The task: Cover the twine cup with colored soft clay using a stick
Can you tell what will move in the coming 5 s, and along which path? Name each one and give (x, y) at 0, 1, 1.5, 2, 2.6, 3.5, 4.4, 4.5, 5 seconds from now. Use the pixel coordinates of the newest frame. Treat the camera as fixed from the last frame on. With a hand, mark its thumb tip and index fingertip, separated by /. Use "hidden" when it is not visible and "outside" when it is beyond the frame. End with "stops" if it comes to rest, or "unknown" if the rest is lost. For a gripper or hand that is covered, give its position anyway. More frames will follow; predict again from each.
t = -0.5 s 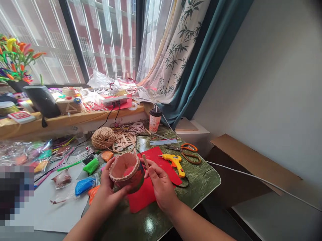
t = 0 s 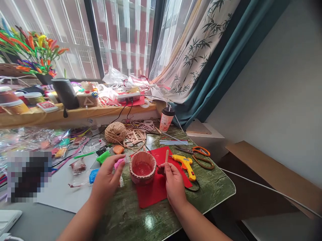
wooden craft stick: (167, 159) (163, 161) (164, 160) (163, 161) (162, 162) (164, 198) (157, 210) (159, 207) (155, 215)
small bag of light orange clay: (118, 149) (118, 149) (118, 149) (118, 149) (119, 150) (144, 200) (148, 213) (148, 212) (145, 211)
left hand: (124, 164)/(124, 158) (117, 160)/(118, 160) (108, 163)/(110, 156) (87, 163)/(82, 160) (117, 158)/(116, 153) (125, 192)/(124, 180) (141, 227)/(139, 230) (144, 231)/(140, 227) (141, 221)/(142, 229)
right hand: (165, 162)/(160, 168) (162, 164)/(159, 167) (162, 164)/(160, 167) (162, 164)/(160, 168) (161, 164)/(158, 168) (150, 206)/(148, 203) (139, 228)/(146, 222) (140, 226)/(147, 221) (136, 223)/(145, 220)

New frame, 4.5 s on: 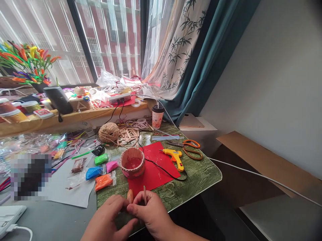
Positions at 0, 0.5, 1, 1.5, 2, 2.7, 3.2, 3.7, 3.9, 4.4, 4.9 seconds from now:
clay-covered twine cup: (133, 163) (133, 163) (133, 163) (133, 163) (133, 163) (133, 163) (133, 163) (133, 163) (133, 163) (126, 165) (131, 171)
wooden craft stick: (145, 195) (142, 202) (139, 210) (143, 198) (147, 178) (138, 188) (141, 194) (150, 176) (153, 175) (145, 163) (149, 161)
small bag of light orange clay: (130, 197) (129, 197) (131, 200) (135, 199) (130, 182) (131, 191) (132, 195) (107, 162) (111, 159) stops
small lump of orange clay: hidden hidden hidden hidden hidden hidden hidden (148, 172) (151, 171) (142, 162) (144, 159)
left hand: (133, 217)/(130, 214) (130, 208)/(132, 216) (132, 214)/(130, 221) (132, 197)/(128, 210) (137, 191)/(138, 175) (138, 203)/(139, 185) (138, 209)/(140, 192) (113, 164)/(109, 155) (117, 164)/(111, 151) (124, 153)/(124, 151) (125, 159)/(133, 158)
right hand: (126, 210)/(135, 208) (123, 209)/(133, 207) (137, 213)/(138, 213) (141, 203)/(146, 204) (147, 172)/(145, 185) (143, 191)/(142, 198) (136, 202)/(146, 200) (149, 177)/(153, 181) (152, 173)/(154, 176) (144, 166)/(146, 168) (151, 164)/(148, 162)

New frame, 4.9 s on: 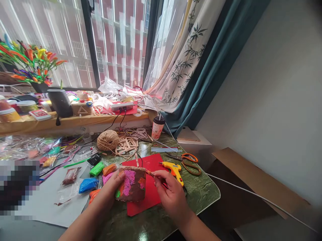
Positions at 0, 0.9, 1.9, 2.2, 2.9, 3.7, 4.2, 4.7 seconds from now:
wooden craft stick: (151, 175) (136, 174) (137, 182) (140, 185) (136, 171) (129, 182) (134, 173) (131, 183)
small lump of orange clay: (146, 171) (133, 175) (135, 174) (132, 170) (134, 176) (133, 176) (133, 182) (133, 179)
left hand: (127, 171)/(133, 170) (126, 169)/(132, 171) (127, 168)/(131, 168) (123, 167)/(125, 166) (125, 168)/(131, 169) (125, 169)/(131, 169) (128, 169)/(134, 171) (127, 169)/(134, 172)
right hand: (154, 178)/(150, 175) (145, 186)/(134, 171) (141, 203)/(135, 181) (148, 201)/(140, 181) (143, 186)/(136, 168) (140, 195)/(127, 180) (145, 185)/(133, 172) (144, 193)/(129, 182)

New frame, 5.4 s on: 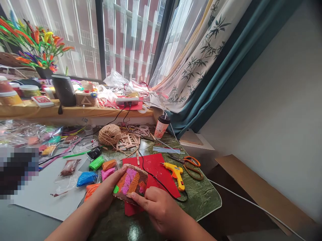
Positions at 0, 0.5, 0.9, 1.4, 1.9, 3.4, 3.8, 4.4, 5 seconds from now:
wooden craft stick: (130, 195) (138, 173) (135, 176) (132, 185) (133, 194) (135, 176) (134, 171) (132, 177) (129, 186)
small lump of orange clay: (134, 183) (133, 183) (133, 183) (134, 181) (134, 184) (132, 185) (134, 181) (134, 176) (135, 179)
left hand: (128, 168)/(135, 171) (128, 166)/(134, 169) (126, 166)/(134, 168) (127, 166)/(135, 168) (128, 166)/(136, 171) (127, 165)/(133, 168) (125, 164)/(126, 162) (125, 166)/(122, 162) (128, 166)/(125, 162)
right hand: (143, 206)/(129, 194) (149, 189)/(140, 171) (144, 194)/(135, 175) (144, 199)/(133, 184) (145, 204)/(132, 194) (149, 192)/(137, 174) (143, 191)/(133, 169) (140, 199)/(131, 175) (142, 206)/(128, 185)

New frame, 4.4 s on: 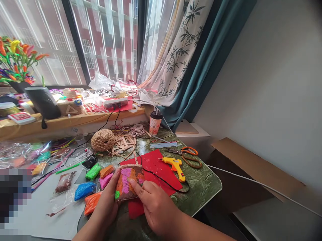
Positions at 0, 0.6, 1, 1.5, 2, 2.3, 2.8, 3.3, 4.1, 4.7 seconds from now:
clay-covered twine cup: (129, 183) (130, 184) (131, 184) (131, 187) (130, 191) (130, 193) (130, 194) (129, 198) stops
wooden craft stick: (130, 180) (128, 191) (126, 195) (132, 186) (130, 182) (129, 187) (129, 196) (129, 207) (128, 218) (128, 218)
small lump of orange clay: (132, 179) (133, 182) (133, 184) (131, 192) (128, 194) (127, 196) (128, 195) (128, 198) (127, 202) (125, 202)
left hand: (122, 170)/(119, 166) (125, 170)/(122, 166) (127, 168)/(127, 165) (126, 171)/(131, 170) (124, 171)/(135, 177) (124, 172)/(136, 180) (125, 172)/(135, 183) (126, 174)/(136, 186) stops
right hand: (142, 201)/(128, 179) (144, 208)/(127, 190) (143, 207)/(126, 194) (146, 199)/(131, 185) (145, 195)/(129, 182) (147, 197)/(128, 187) (145, 200)/(127, 196) (143, 211)/(129, 212) (144, 215)/(130, 218) (144, 214)/(128, 218)

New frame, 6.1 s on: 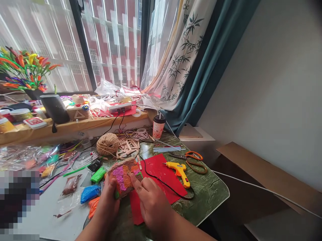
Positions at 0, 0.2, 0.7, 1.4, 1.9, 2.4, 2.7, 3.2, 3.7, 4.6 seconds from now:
wooden craft stick: (131, 175) (132, 173) (133, 172) (132, 171) (133, 170) (141, 167) (134, 171) (137, 171) (136, 173) (130, 183)
small lump of orange clay: (127, 179) (128, 178) (130, 178) (129, 178) (130, 177) (131, 179) (131, 181) (130, 179) (133, 180) (134, 179)
right hand: (140, 196)/(130, 174) (143, 189)/(132, 171) (144, 186)/(135, 169) (144, 187)/(133, 168) (144, 183)/(133, 167) (150, 184)/(140, 165) (145, 186)/(134, 170) (149, 186)/(138, 170) (149, 187)/(137, 172) (142, 201)/(128, 182)

